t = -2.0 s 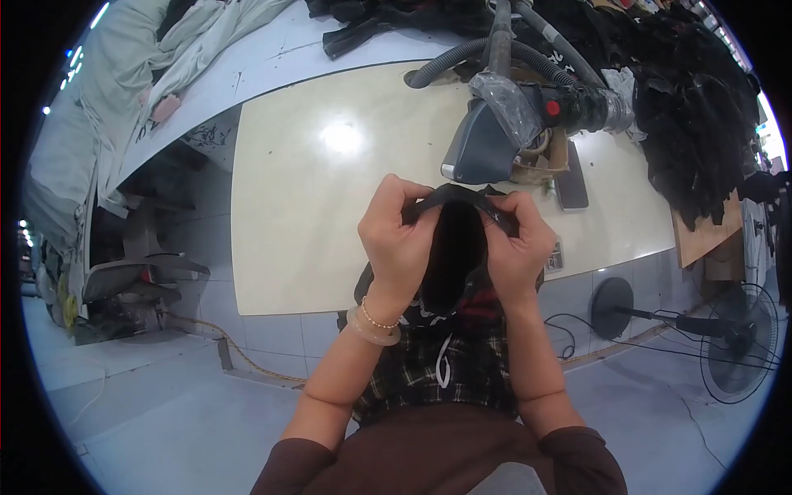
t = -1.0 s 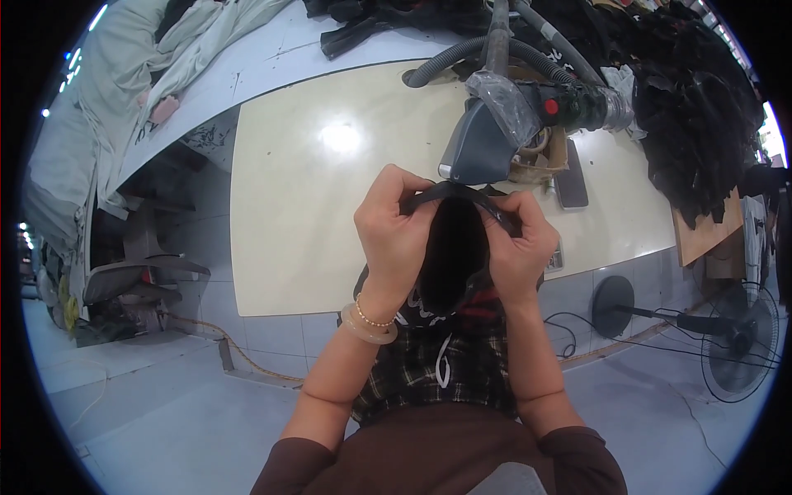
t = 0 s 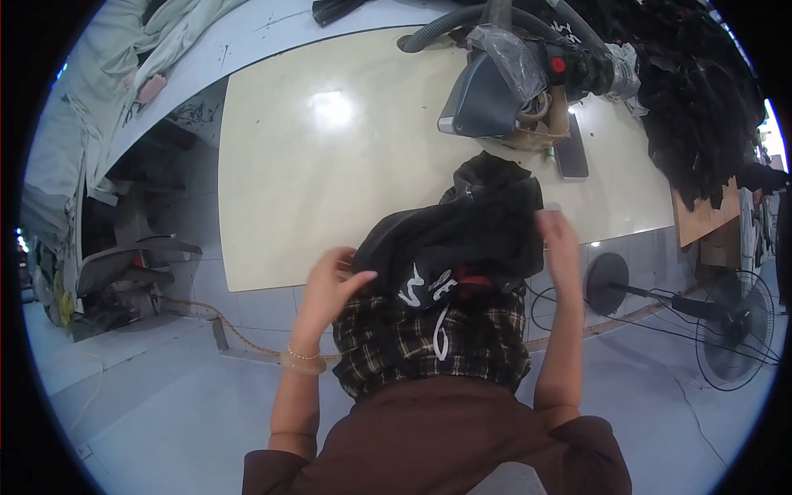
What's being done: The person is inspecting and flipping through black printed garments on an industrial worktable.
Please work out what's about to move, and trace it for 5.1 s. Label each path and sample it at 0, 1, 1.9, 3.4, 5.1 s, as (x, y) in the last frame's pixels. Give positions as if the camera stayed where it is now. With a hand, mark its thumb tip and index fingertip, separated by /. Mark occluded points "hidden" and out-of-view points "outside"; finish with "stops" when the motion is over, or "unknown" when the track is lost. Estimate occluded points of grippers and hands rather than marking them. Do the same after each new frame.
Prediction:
black printed sweatshirt: (455, 241) (472, 234) (470, 239) (465, 224) (442, 240)
left hand: (367, 271)/(354, 257) (404, 245)/(400, 236) (419, 217)/(416, 218) (434, 152)/(426, 146) (360, 219)/(361, 197)
right hand: (538, 214)/(536, 225) (403, 225)/(411, 210) (468, 192)/(472, 202) (470, 148)/(488, 164) (364, 256)/(377, 252)

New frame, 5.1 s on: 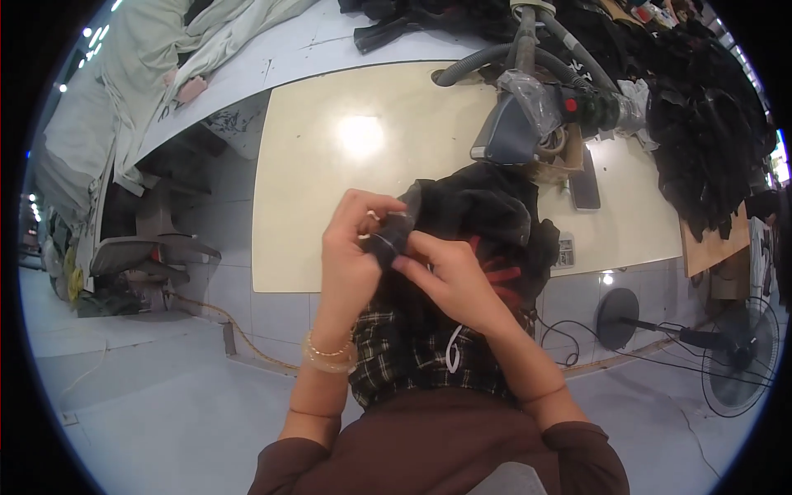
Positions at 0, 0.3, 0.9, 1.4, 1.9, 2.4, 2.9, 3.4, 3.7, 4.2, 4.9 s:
black printed sweatshirt: (464, 254) (513, 292) (461, 295) (463, 281) (463, 269) (466, 260) (465, 266) (464, 272) (464, 267) (466, 272) (468, 263)
left hand: (392, 231)/(396, 210) (303, 252)/(307, 232) (426, 236)/(437, 231) (434, 211)/(434, 199) (439, 186)/(429, 189) (448, 178)/(432, 184) (447, 175)/(432, 156) (444, 212)/(447, 203) (441, 201)/(444, 182) (442, 220)/(458, 199) (459, 179)/(455, 179)
right hand: (394, 262)/(405, 261) (674, 351)/(644, 348) (485, 260)/(495, 216) (489, 224)/(494, 211) (489, 197)/(509, 204) (490, 188)/(512, 201) (497, 200)/(516, 212) (490, 205)/(503, 202) (487, 205)/(500, 203) (484, 202)/(492, 209) (488, 184)/(498, 199)

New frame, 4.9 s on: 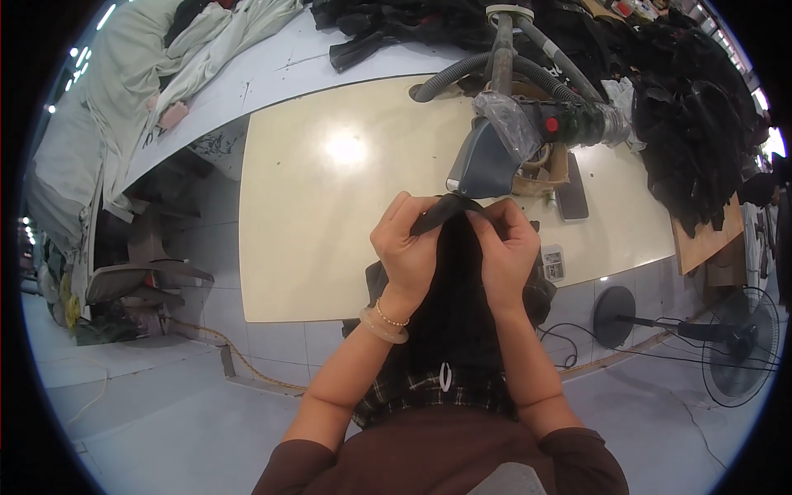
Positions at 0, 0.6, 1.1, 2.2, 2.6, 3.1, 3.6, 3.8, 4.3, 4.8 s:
left hand: (439, 205)/(435, 207) (442, 208)/(436, 206) (430, 222)/(451, 243) (450, 225)/(445, 207) (441, 207)/(440, 197) (444, 204)/(444, 198) (453, 206)/(452, 204) (448, 210)/(446, 204) (454, 230)/(447, 215) (445, 209)/(436, 202)
right hand: (470, 209)/(480, 223) (478, 217)/(486, 229) (470, 233)/(469, 229) (468, 214)/(475, 212) (466, 205)/(478, 210) (470, 207)/(483, 215) unknown

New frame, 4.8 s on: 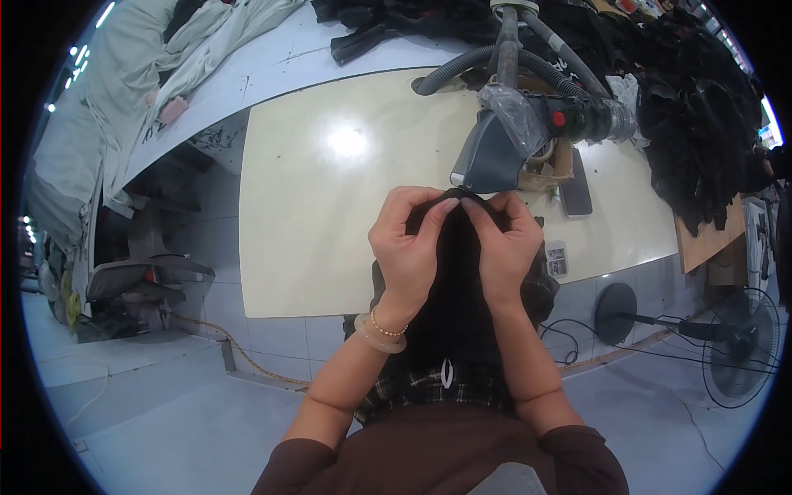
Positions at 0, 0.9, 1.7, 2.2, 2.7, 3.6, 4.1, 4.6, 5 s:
black printed sweatshirt: (455, 287) (456, 287) (406, 318) (539, 299) hidden hidden hidden hidden hidden
left hand: (448, 203)/(439, 196) (454, 195)/(441, 191) (226, 290)/(224, 268) (262, 244)/(258, 229) (320, 237)/(316, 224) (322, 165)/(297, 151) (309, 159)/(288, 146) (310, 168)/(292, 159) (313, 159)/(296, 146)
right hand: (466, 201)/(480, 215) (480, 200)/(494, 227) (454, 314)/(449, 273) (598, 266)/(590, 229) (764, 192)/(756, 182) outside outside outside outside

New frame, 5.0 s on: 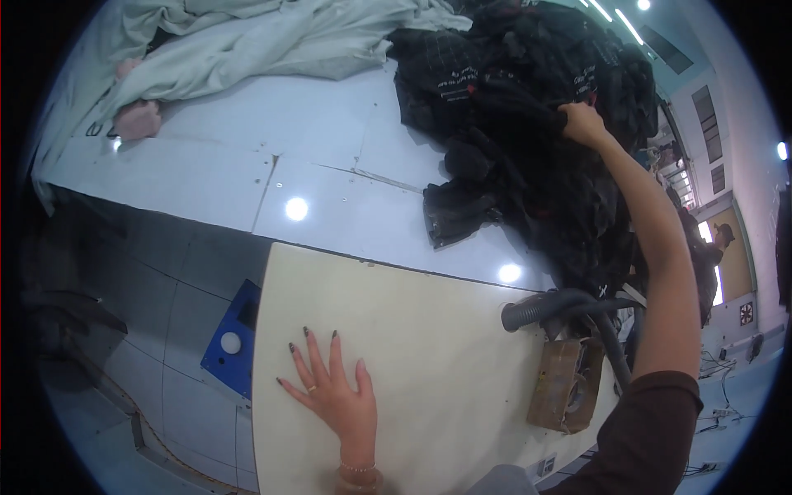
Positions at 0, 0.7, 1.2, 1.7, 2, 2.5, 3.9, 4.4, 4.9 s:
black sweatshirt with red letters and grid sleeve: (544, 118) (465, 341) (447, 346) (432, 329) (446, 342) (461, 402) stops
black sweatshirt with red and white lettering: (439, 80) (439, 80) (439, 80) (449, 80) (459, 87) (530, 282) hidden outside outside
left hand: (357, 368)/(335, 340) (352, 391)/(334, 338) (428, 396)/(423, 373) (428, 410)/(424, 387) (422, 394)/(420, 375) (354, 397)/(327, 330) outside outside outside
right hand: (566, 133)/(558, 111) (511, 478)/(467, 474) (468, 142)/(454, 108) (445, 104)/(444, 96) (487, 116)/(480, 106) (638, 334)/(635, 303) unknown

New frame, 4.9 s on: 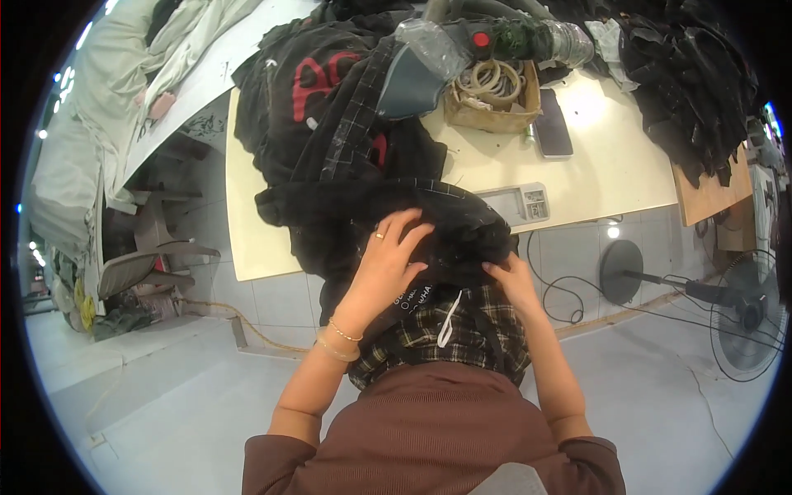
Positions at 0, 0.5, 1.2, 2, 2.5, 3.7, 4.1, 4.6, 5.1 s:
black sweatshirt with red and white lettering: (396, 241) (474, 240) (378, 317) (384, 259) (394, 265) (412, 217) (383, 220) (369, 229) (352, 235)
left hand: (424, 266)/(431, 235) (481, 281)/(491, 235) (169, 281)/(177, 263) (358, 321)/(358, 314) (354, 328)/(353, 323) (443, 226)/(454, 219) (475, 231)/(473, 219) (435, 238)/(448, 237) (412, 192)/(420, 191)
right hand: (484, 265)/(487, 263) (516, 340)/(507, 262) (611, 270)/(592, 257) (507, 237)/(515, 227) (505, 241)/(521, 237) (585, 174)/(584, 172) (506, 136)/(509, 138) (500, 154)/(508, 145) (469, 222)/(459, 177)

